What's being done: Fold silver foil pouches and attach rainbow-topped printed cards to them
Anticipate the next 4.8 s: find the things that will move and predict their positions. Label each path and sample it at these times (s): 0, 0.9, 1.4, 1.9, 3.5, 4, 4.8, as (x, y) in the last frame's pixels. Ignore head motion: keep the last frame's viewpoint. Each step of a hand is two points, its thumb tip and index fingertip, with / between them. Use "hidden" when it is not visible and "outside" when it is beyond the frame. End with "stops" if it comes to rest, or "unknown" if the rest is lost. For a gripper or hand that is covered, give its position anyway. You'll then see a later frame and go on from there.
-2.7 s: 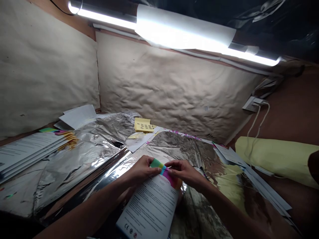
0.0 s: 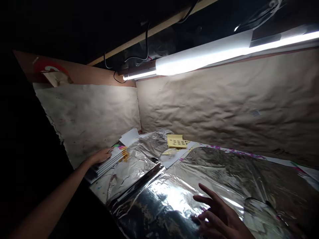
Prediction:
silver foil pouch: (204, 183) (208, 186) (190, 187) (191, 184) (191, 202) (186, 203) (188, 199)
right hand: (205, 206)/(199, 186) (205, 213)/(196, 195) (206, 174)/(202, 170) (172, 169)/(171, 166) (212, 156)/(214, 161) (205, 163)/(207, 159) (162, 176)/(165, 161)

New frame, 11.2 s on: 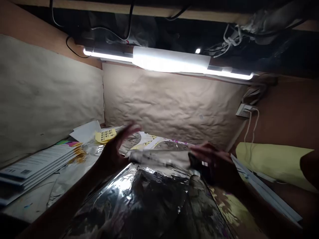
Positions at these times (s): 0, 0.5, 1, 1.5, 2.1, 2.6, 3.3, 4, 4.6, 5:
silver foil pouch: (162, 179) (165, 208) (165, 201) (167, 222) (164, 210) (163, 207) (166, 209) (163, 209) (151, 225) (153, 228)
left hand: (144, 156)/(136, 132) (141, 229)/(146, 233) (141, 214)/(154, 202) outside/(152, 232) unknown
right hand: (196, 159)/(189, 150) (191, 238)/(182, 217) (190, 218)/(185, 194) outside (186, 197)/(189, 207) (187, 200)/(185, 194) (180, 219)/(178, 193) (178, 222)/(177, 195) outside outside

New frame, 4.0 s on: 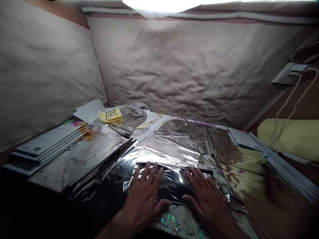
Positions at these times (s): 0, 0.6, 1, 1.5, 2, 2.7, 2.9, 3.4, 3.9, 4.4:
silver foil pouch: (169, 184) (158, 197) (160, 201) (161, 179) (170, 197) (177, 190) (175, 179) (174, 180) (176, 197) (175, 187)
left hand: (169, 203)/(165, 170) (155, 170)/(166, 168) (136, 226)/(155, 209) (149, 183)/(146, 169) (157, 232)/(164, 195) (162, 199)/(166, 184) (162, 188)/(163, 178) (162, 185)/(157, 159) (160, 200)/(162, 207) (160, 188)/(157, 161)
right hand: (185, 195)/(184, 172) outside/(182, 214) (179, 229)/(164, 216) (169, 186)/(173, 166) (185, 220)/(185, 182) (191, 203)/(182, 190) (185, 186)/(186, 172) (186, 186)/(194, 170) (191, 216)/(188, 219) (186, 196)/(191, 172)

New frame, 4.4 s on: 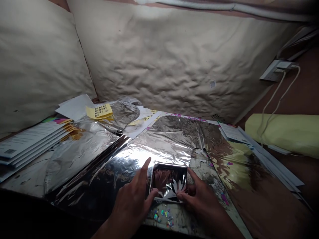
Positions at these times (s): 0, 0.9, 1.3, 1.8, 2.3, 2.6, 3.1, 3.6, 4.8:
silver foil pouch: (168, 182) (167, 180) (171, 185) (181, 173) (157, 159) (165, 161) (175, 166) (177, 167) (168, 168)
rainbow-topped printed card sleeve: hidden hidden hidden hidden hidden hidden (273, 157) (276, 146) (173, 119)
left hand: (154, 184)/(151, 157) (170, 200)/(169, 166) (169, 198)/(169, 172) (173, 184)/(178, 159) (172, 166)/(179, 160) (169, 166)/(178, 160) (172, 179)/(180, 162) (173, 173)/(180, 161) (154, 130)/(144, 125)
right hand: (179, 190)/(185, 166) (170, 190)/(168, 168) (177, 178)/(177, 160) (197, 153)/(193, 144) (161, 120)/(161, 120) (145, 117)/(147, 115) (240, 135)/(244, 134) (253, 123)/(256, 123) (192, 125)/(192, 130)

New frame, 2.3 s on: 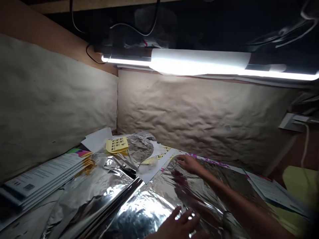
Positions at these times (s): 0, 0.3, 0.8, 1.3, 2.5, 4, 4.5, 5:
silver foil pouch: (184, 231) (194, 236) outside outside outside outside outside outside
rainbow-topped printed card sleeve: hidden hidden outside outside (196, 167) (176, 192) (166, 191) (193, 227)
rainbow-topped printed card sleeve: hidden hidden hidden hidden (182, 182) (192, 182) stops
left hand: outside/(208, 233) outside/(206, 233) outside/(211, 238) outside/(209, 235) (174, 178)/(161, 167) (180, 226)/(188, 177) (172, 217)/(177, 170) outside/(196, 197)
right hand: (179, 162)/(178, 161) (162, 156)/(163, 153) (291, 203)/(296, 201) (304, 186)/(308, 186) (223, 180)/(221, 185) (200, 194)/(189, 184) outside/(211, 233) outside

